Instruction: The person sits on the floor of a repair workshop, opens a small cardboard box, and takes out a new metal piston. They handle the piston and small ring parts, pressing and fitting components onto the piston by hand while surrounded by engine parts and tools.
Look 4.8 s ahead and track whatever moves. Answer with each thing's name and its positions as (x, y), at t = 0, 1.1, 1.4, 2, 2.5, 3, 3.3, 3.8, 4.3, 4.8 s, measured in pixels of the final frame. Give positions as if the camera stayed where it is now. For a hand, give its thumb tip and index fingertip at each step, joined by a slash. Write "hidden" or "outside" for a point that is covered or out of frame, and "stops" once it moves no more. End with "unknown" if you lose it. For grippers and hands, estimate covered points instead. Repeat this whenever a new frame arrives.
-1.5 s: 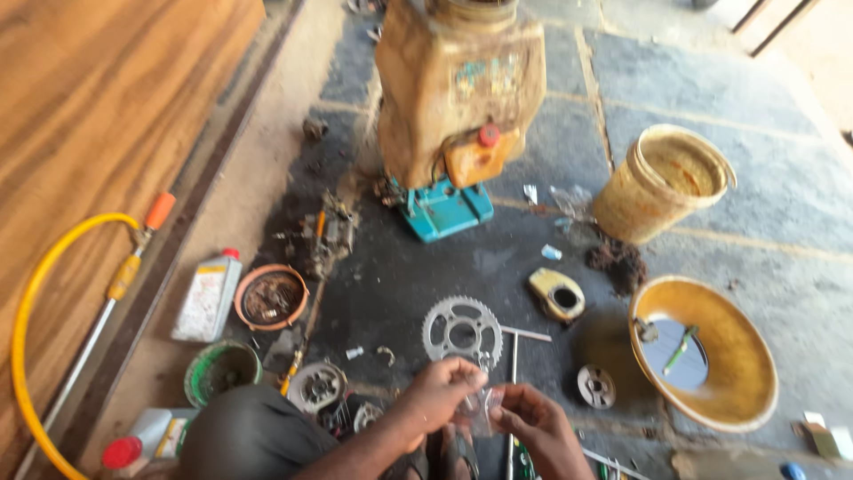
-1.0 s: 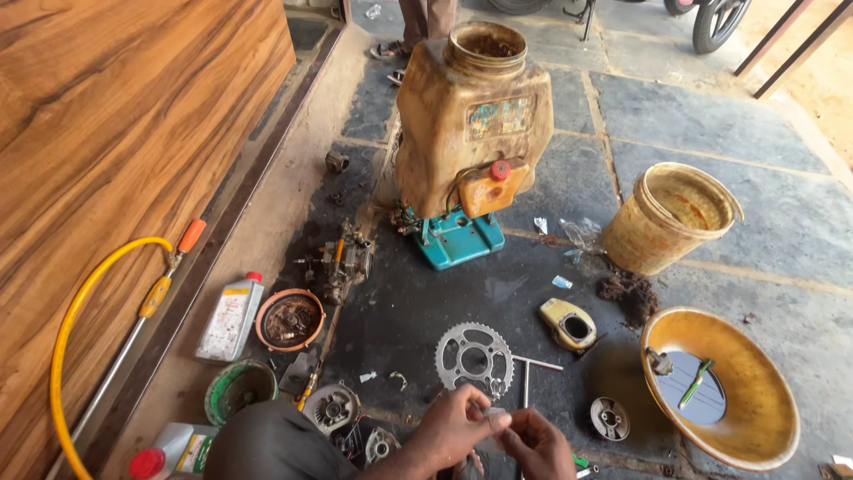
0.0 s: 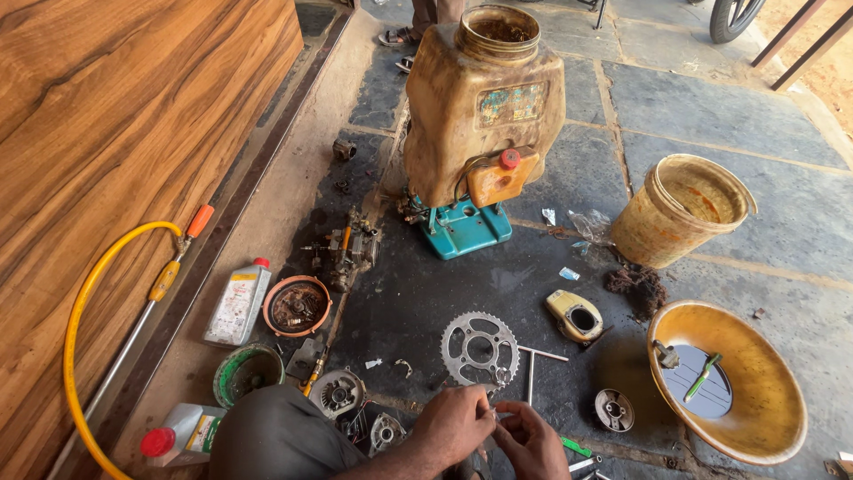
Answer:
small clear plastic bag: (496, 420) hidden hidden hidden (508, 414) (510, 404) (510, 406) (509, 406) (513, 405) (522, 402)
left hand: (492, 418)/(483, 419) (491, 421)/(482, 409) (495, 419)/(482, 411) (500, 419)/(488, 420) (502, 387)/(486, 395) (492, 391)/(499, 390) (491, 394)/(500, 394) (491, 389)/(499, 394) (491, 389)/(501, 399) (505, 382)/(517, 391)
right hand: (489, 421)/(494, 405) (494, 419)/(501, 402) (501, 419)/(499, 403) (494, 422)/(489, 393) (510, 415)/(490, 411) (518, 421)/(501, 416) (516, 424)/(503, 415) (518, 420)/(502, 411) (540, 416)/(525, 420) (576, 408)/(560, 407)

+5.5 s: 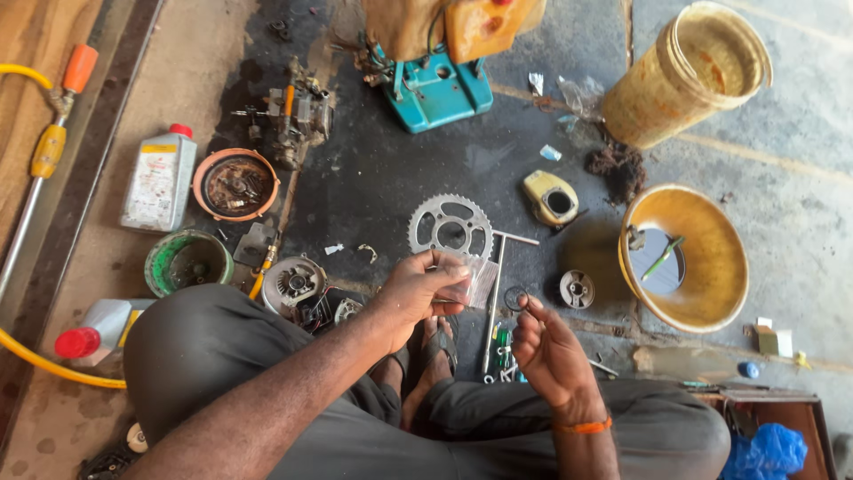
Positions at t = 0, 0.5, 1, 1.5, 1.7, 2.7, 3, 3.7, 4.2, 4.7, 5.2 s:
small clear plastic bag: (471, 280) (473, 308) (482, 323) (494, 339) (494, 339) hidden hidden hidden hidden hidden hidden
thin dark piston ring: (516, 299) hidden hidden hidden hidden hidden (487, 265) hidden hidden (465, 278) (468, 284)
thin dark piston ring: (516, 299) hidden hidden hidden hidden hidden (487, 265) hidden hidden (464, 278) hidden
left hand: (461, 268)/(461, 272) (468, 300)/(462, 304) (454, 256)/(449, 257) (466, 260)/(462, 265) (455, 251)/(454, 255) (442, 238)/(441, 243) (441, 238)/(440, 242) (456, 266)/(462, 270) (469, 275)/(475, 275) (460, 274)/(465, 273) (456, 277)/(463, 284)
right hand: (534, 298)/(522, 296) (499, 315)/(504, 297) (471, 299)/(482, 290) (504, 317)/(510, 317) (513, 276)/(508, 281) (452, 248)/(482, 229) (460, 247)/(479, 232) (480, 282)/(469, 275) (489, 286)/(475, 289) (485, 285)/(474, 286) (497, 277)/(484, 279)

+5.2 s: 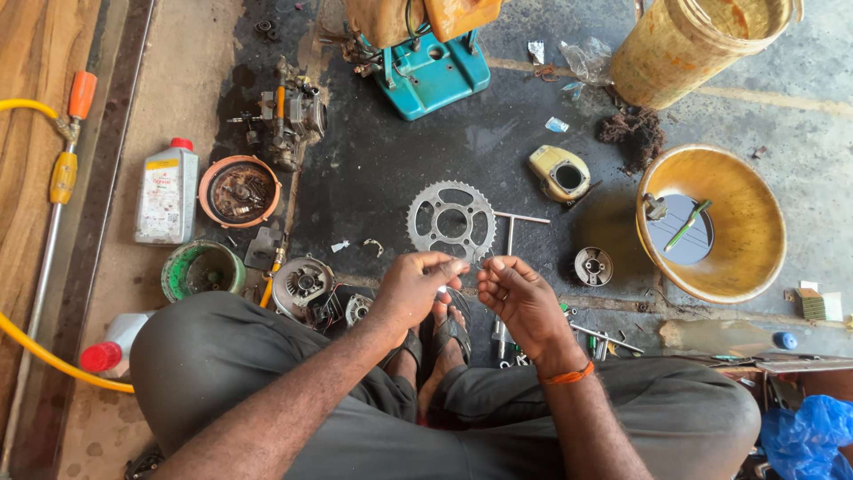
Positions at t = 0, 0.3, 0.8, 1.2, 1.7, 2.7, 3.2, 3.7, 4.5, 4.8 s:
silver metal piston: (441, 291) (440, 285) (435, 275) (447, 281) (438, 281) (266, 365) (177, 408) (535, 321) (459, 249) (457, 260)
thin dark piston ring: (472, 272) (473, 265) (475, 255) stops
left hand: (457, 266)/(467, 272) (456, 261)/(462, 266) (449, 249)/(455, 256) (464, 258)/(472, 268) (454, 260)/(463, 267) (268, 357)/(263, 352) (215, 374)/(217, 372) (546, 351)/(561, 286) (444, 247)/(471, 229) (448, 267)/(466, 235)
right hand: (502, 262)/(488, 265) (501, 255)/(491, 259) (475, 238)/(473, 247) (498, 241)/(488, 245) (507, 261)/(496, 262) (510, 260)/(503, 263) (511, 259)/(504, 262) (514, 258)/(508, 255) (504, 260)/(493, 255) (509, 270)/(505, 247)

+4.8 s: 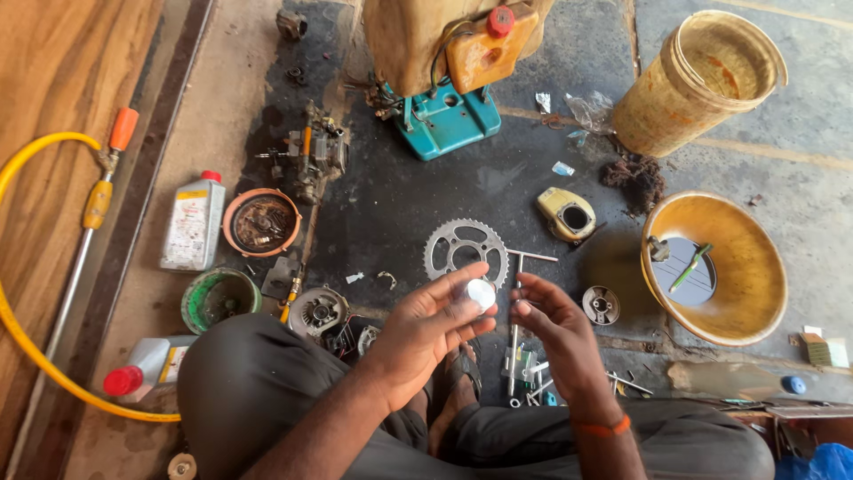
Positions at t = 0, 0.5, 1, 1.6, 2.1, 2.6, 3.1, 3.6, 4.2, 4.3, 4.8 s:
silver metal piston: (477, 295) (493, 309) (475, 311) (473, 303) (472, 319) (490, 329) (487, 326) (488, 327) (490, 328) (493, 327) (495, 322)
thin dark piston ring: (517, 295) (533, 317) hidden hidden hidden hidden hidden hidden hidden hidden hidden
left hand: (470, 301)/(485, 272) (494, 333)/(501, 285) (502, 330)/(470, 293) (487, 326)/(485, 286) (479, 318)/(482, 304) (501, 330)/(504, 316) (496, 330)/(501, 314) (498, 327)/(503, 312) (499, 329)/(500, 313) (505, 334)/(502, 311) (506, 343)/(501, 305)
right hand: (523, 306)/(518, 283) (548, 327)/(543, 302) (521, 318)/(509, 306) (549, 314)/(538, 302) (533, 312)/(530, 306) (548, 352)/(553, 354) (543, 354)/(543, 353) (531, 356)/(532, 355) (533, 347)/(535, 346) (534, 346)/(535, 343) (549, 326)/(549, 316)

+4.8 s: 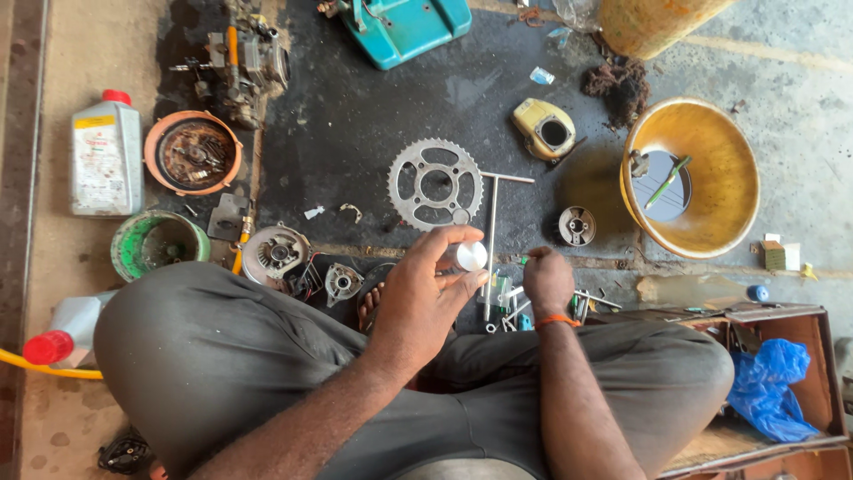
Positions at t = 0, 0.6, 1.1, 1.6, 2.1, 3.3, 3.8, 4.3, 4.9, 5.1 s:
silver metal piston: (469, 256) (465, 251) (477, 267) (482, 269) (475, 268) (476, 258) (483, 273) (481, 274) (472, 266) (478, 273)
left hand: (482, 278)/(476, 237) (456, 251)/(477, 232) (473, 268)/(483, 250) (487, 286)/(489, 254) (479, 277)/(488, 253) (467, 260)/(489, 228) (476, 276)/(491, 236) (477, 277)/(496, 239) (484, 281)/(469, 243) (482, 288)/(478, 243)
right hand: (525, 252)/(525, 241) (515, 265)/(505, 253) (513, 267)/(504, 254) (507, 271)/(503, 257) (502, 273)/(501, 259) (499, 263)/(490, 250) (509, 270)/(502, 260) (500, 272)/(485, 256) (496, 280)/(491, 264) (500, 282)/(498, 265)

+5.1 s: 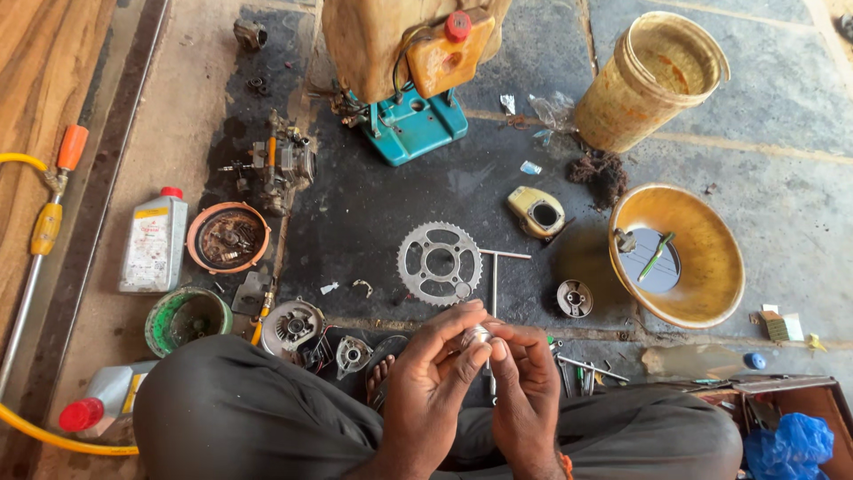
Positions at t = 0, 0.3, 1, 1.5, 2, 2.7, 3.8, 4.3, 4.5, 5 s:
silver metal piston: (477, 337) (488, 353) (483, 339) (481, 342) (487, 370) hidden (489, 339) (491, 351) (487, 351) (424, 332)
left hand: (480, 349)/(476, 309) (500, 374)/(491, 317) (498, 371)/(504, 329) (483, 377)/(501, 333) (490, 389)/(505, 348) (466, 395)/(479, 314) (497, 365)/(491, 317) (504, 374)/(502, 326) (492, 376)/(494, 332) (400, 331)/(417, 310)
right hand: (499, 347)/(497, 332) (510, 367)/(511, 343) (505, 362)/(513, 339) (501, 366)/(503, 349) (506, 382)/(511, 367) (493, 399)/(476, 371) (513, 358)/(516, 341) (516, 370)/(524, 358) (510, 372)/(510, 361) (466, 339)/(454, 310)

